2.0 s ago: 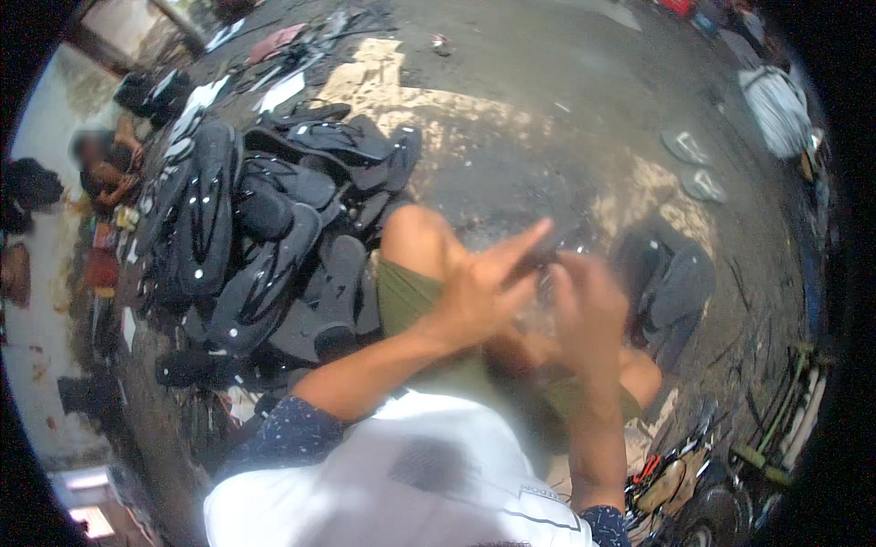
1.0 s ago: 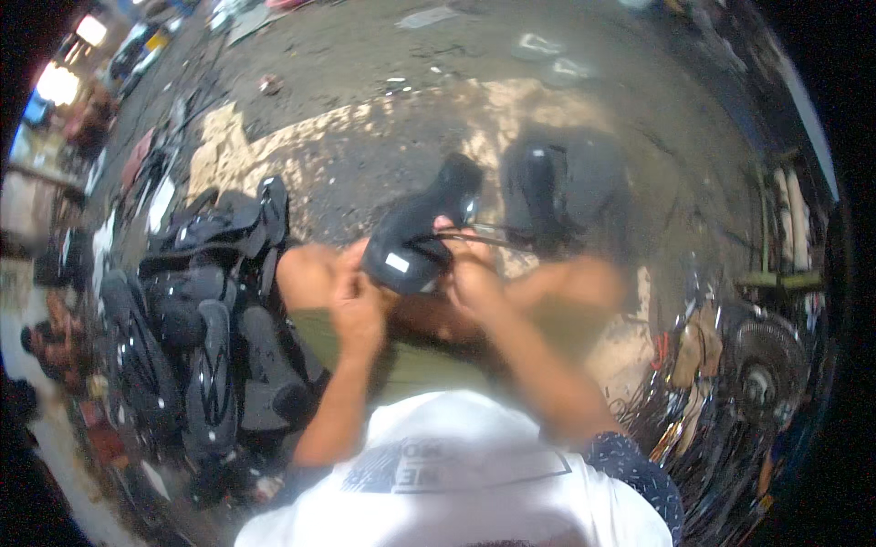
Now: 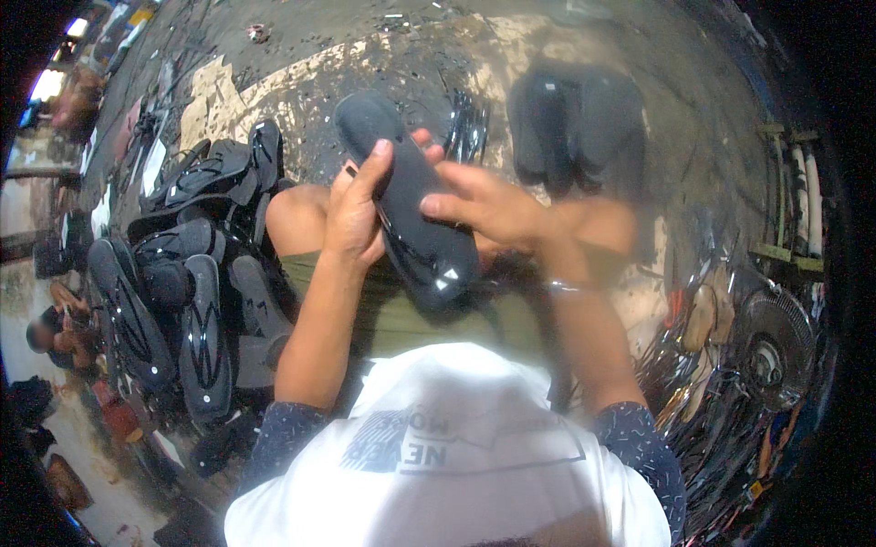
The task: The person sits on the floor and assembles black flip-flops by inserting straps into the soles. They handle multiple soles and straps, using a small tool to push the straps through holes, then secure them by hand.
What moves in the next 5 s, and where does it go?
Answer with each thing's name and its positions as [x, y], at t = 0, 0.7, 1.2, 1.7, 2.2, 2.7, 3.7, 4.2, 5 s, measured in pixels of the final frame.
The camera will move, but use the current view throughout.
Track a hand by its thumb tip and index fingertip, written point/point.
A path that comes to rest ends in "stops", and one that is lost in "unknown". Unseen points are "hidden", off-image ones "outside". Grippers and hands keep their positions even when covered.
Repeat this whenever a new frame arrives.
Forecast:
black flip-flop sole: [408, 202] [391, 204] [392, 199] [409, 183] [420, 187] [415, 186] [253, 323] stops
black flip-flop sole: hidden hidden hidden hidden hidden hidden [357, 285] [361, 314] [361, 314]
black flip-flop strap: [418, 263] [423, 242] [416, 215] [410, 216] [426, 220] [425, 203] [247, 332] stops
black flip-flop strap: hidden hidden hidden hidden hidden hidden [476, 145] [450, 170] [390, 180]
left hand: [370, 143]/[392, 132] [402, 193]/[397, 181] [409, 202]/[399, 183] [448, 218]/[416, 153] [425, 217]/[420, 197] [412, 215]/[397, 189] [320, 256]/[292, 212] [421, 149]/[422, 134] [364, 193]/[364, 173]
right hand: [431, 194]/[417, 185] [434, 178]/[441, 163] [422, 188]/[430, 176] [426, 204]/[429, 196] [431, 208]/[447, 205] [423, 209]/[436, 197] [476, 131]/[489, 129] [447, 174]/[451, 161] [426, 194]/[409, 168]

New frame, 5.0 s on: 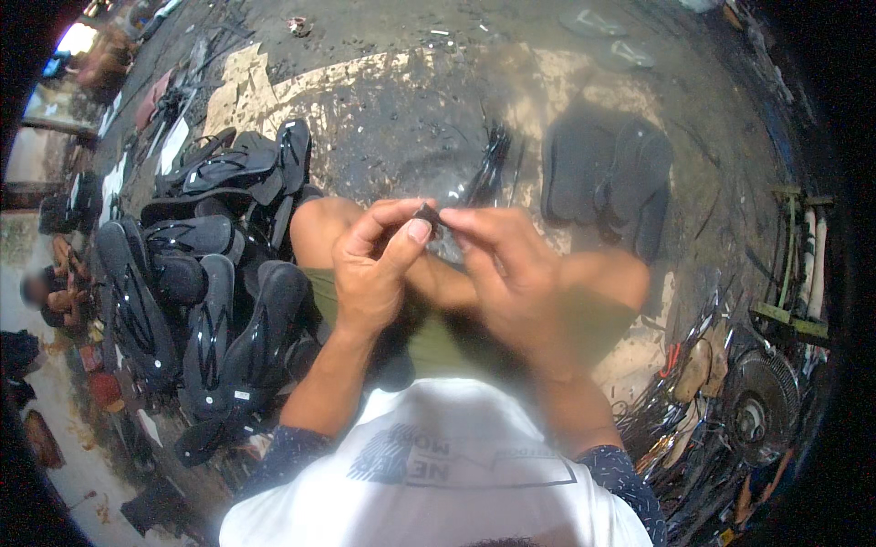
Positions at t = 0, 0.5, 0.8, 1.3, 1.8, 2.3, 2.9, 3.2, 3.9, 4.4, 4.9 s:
black flip-flop sole: [390, 356] [390, 356] [388, 314] [406, 262] [423, 248] [448, 241] [462, 220] [480, 213] [440, 236] [422, 223] [431, 228]
black flip-flop strap: [430, 219] [428, 236] [428, 241] [428, 251] [434, 252] [460, 244] [476, 204] [493, 224] [423, 289] [476, 280] [459, 267]
left hand: [399, 226]/[401, 204] [395, 238]/[389, 210] [367, 276]/[346, 231] [397, 254]/[382, 220] [411, 266]/[402, 237] [441, 264]/[429, 214] [405, 237]/[404, 216] [452, 259]/[459, 220] [406, 171]/[431, 164] [414, 195]/[407, 178] [451, 236]/[445, 221]
right hand: [466, 241]/[455, 215] [449, 262]/[455, 241] [586, 498]/[573, 492] [448, 269]/[456, 256] [442, 267]/[460, 259] [464, 244]/[474, 233] [488, 216]/[461, 221] [488, 214]/[475, 216] [472, 243]/[461, 221] [511, 196]/[535, 181] [471, 224]/[484, 213]

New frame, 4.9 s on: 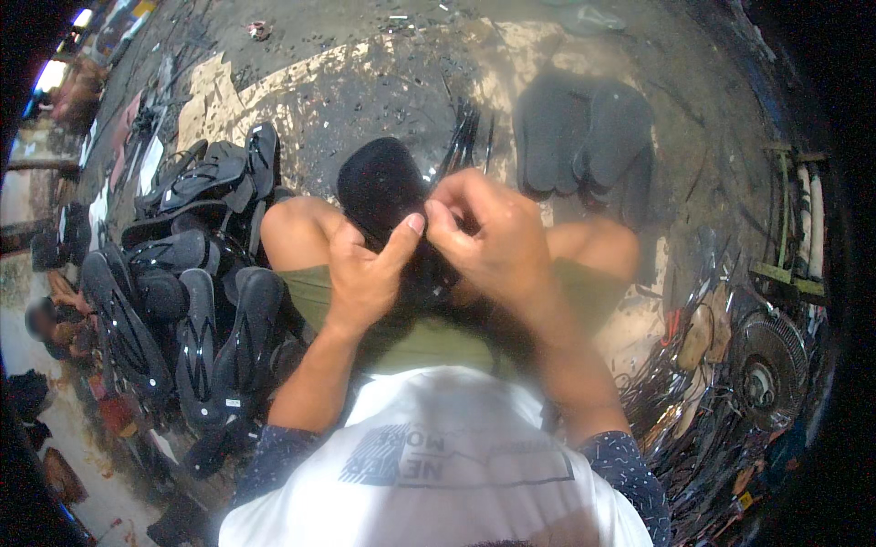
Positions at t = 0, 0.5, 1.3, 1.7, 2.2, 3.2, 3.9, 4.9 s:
black flip-flop sole: [394, 216] [402, 207] [423, 203] [416, 200] [242, 332] stops
black flip-flop sole: hidden hidden hidden hidden hidden [349, 333] [349, 333] [348, 312]
black flip-flop strap: [430, 253] [428, 255] [427, 242] [421, 237] [243, 344] stops
black flip-flop strap: hidden hidden hidden hidden hidden [419, 184] [398, 220] [393, 235]
left hand: [414, 222]/[408, 207] [437, 228]/[410, 171] [420, 238]/[415, 222] [406, 240]/[391, 210] [189, 298]/[179, 252] [374, 190]/[372, 167] [339, 215]/[348, 187] [327, 276]/[300, 237]
right hand: [431, 208]/[444, 194] [429, 220]/[438, 210] [425, 231]/[443, 227] [420, 227]/[433, 220] [533, 151]/[558, 130] [417, 195]/[423, 171] [425, 232]/[413, 206] [563, 513]/[535, 517]

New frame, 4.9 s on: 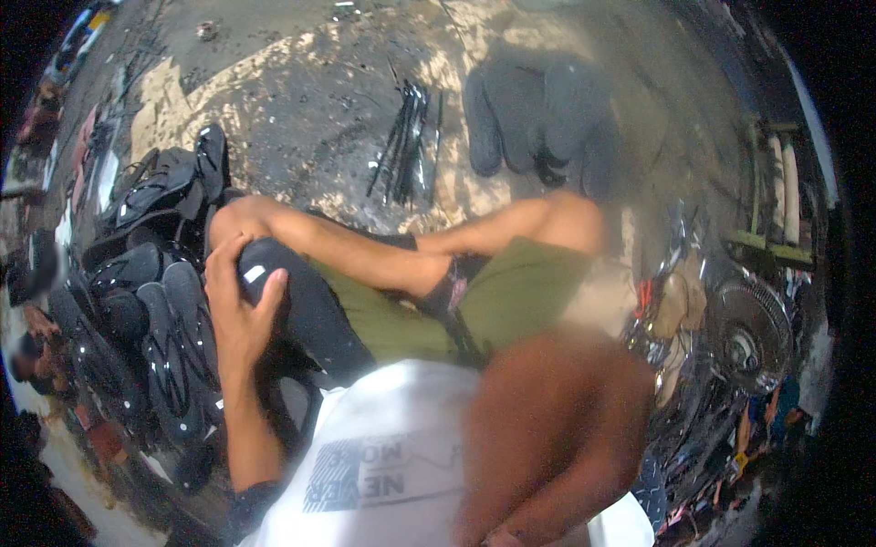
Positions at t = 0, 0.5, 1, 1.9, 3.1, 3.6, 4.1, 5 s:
black flip-flop sole: [301, 309] [307, 241] [332, 223] [324, 165] [326, 164] [343, 247] [375, 296] [355, 312]
black flip-flop strap: [336, 225] [333, 233] [350, 237] hidden [477, 206] stops
red-handled pliers: [642, 301] [642, 301] [642, 301] [642, 301] [642, 301] [622, 298] [558, 289] [420, 287]
left hand: [277, 274]/[246, 235] [293, 247]/[282, 215] [330, 265]/[318, 225] [305, 217]/[276, 189] [267, 145]/[267, 129] [327, 177]/[399, 156] [308, 258]/[393, 210] [326, 296]/[320, 260]
right hand: [533, 519]/[500, 529] [344, 264]/[347, 239] [345, 252]/[364, 244] [348, 198]/[362, 180] [539, 152]/[547, 140] [653, 255]/[662, 249] [583, 249]/[567, 187] [458, 312]/[432, 282]

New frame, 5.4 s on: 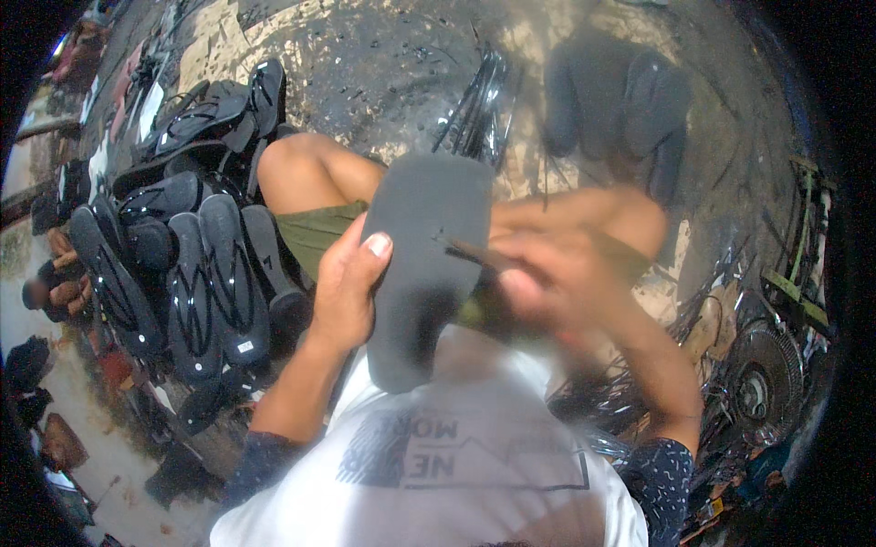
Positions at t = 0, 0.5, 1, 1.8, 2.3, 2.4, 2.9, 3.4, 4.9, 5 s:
black flip-flop sole: [424, 267] [411, 266] [405, 266] [407, 262] [326, 270] [347, 285] [336, 273] [305, 245] [331, 284] [327, 295]
black flip-flop strap: [546, 182] [546, 182] [546, 182] [546, 182] [546, 182] [546, 182] [533, 143] [454, 166] hidden hidden
red-handled pliers: [493, 261] [485, 244] [484, 244] [481, 240] [698, 264] stops
left hand: [368, 234]/[385, 200] [374, 236]/[381, 201] [374, 239]/[377, 206] [358, 238]/[377, 202] [247, 230]/[338, 178] [265, 283]/[364, 197] [312, 229]/[277, 186] [432, 151]/[423, 120] [321, 248]/[289, 201] [310, 265]/[292, 228]
right hand: [500, 279]/[483, 248] [508, 272]/[498, 233] [532, 275]/[497, 235] [489, 255]/[477, 217] [706, 195]/[707, 198] [697, 192]/[703, 190] [524, 116]/[536, 112] [468, 181]/[474, 160] [574, 520]/[552, 519] [597, 544]/[572, 546]

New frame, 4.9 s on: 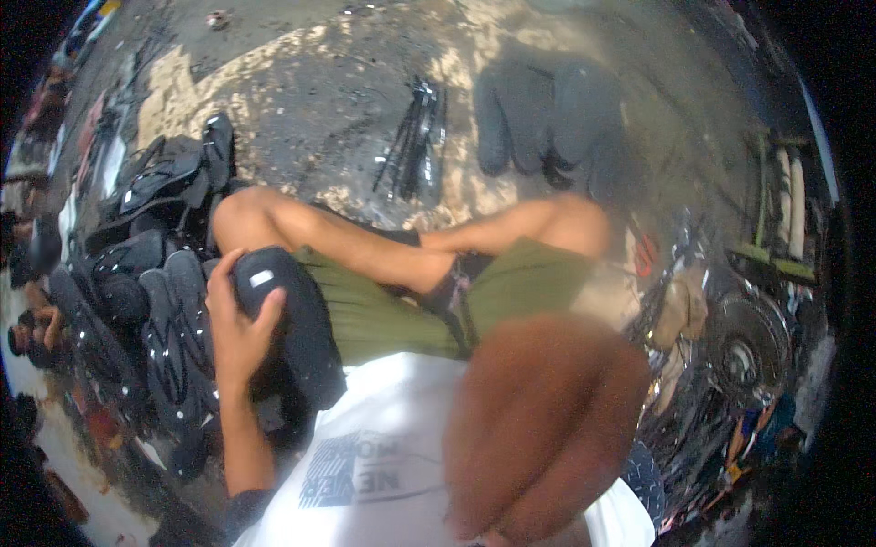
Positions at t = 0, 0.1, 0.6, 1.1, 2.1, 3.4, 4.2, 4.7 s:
black flip-flop sole: [290, 325] [287, 336] [314, 220] [335, 200] [364, 163] [443, 152] [300, 179] [325, 182]
black flip-flop strap: hidden hidden [323, 225] [333, 219] [330, 155] [349, 156] [361, 223] [361, 223]
left hand: [276, 293]/[244, 250] [267, 309]/[249, 276] [306, 227]/[289, 189] [320, 224]/[302, 189] [365, 207]/[346, 145] [337, 182]/[326, 141] [287, 137]/[291, 117] [331, 175]/[327, 156]
right hand: [512, 516]/[483, 515] [539, 538]/[508, 540] [344, 233]/[354, 218] [348, 227]/[357, 214] [385, 180]/[393, 167] [430, 152]/[405, 156] [459, 194]/[486, 175] [385, 174]/[389, 159]

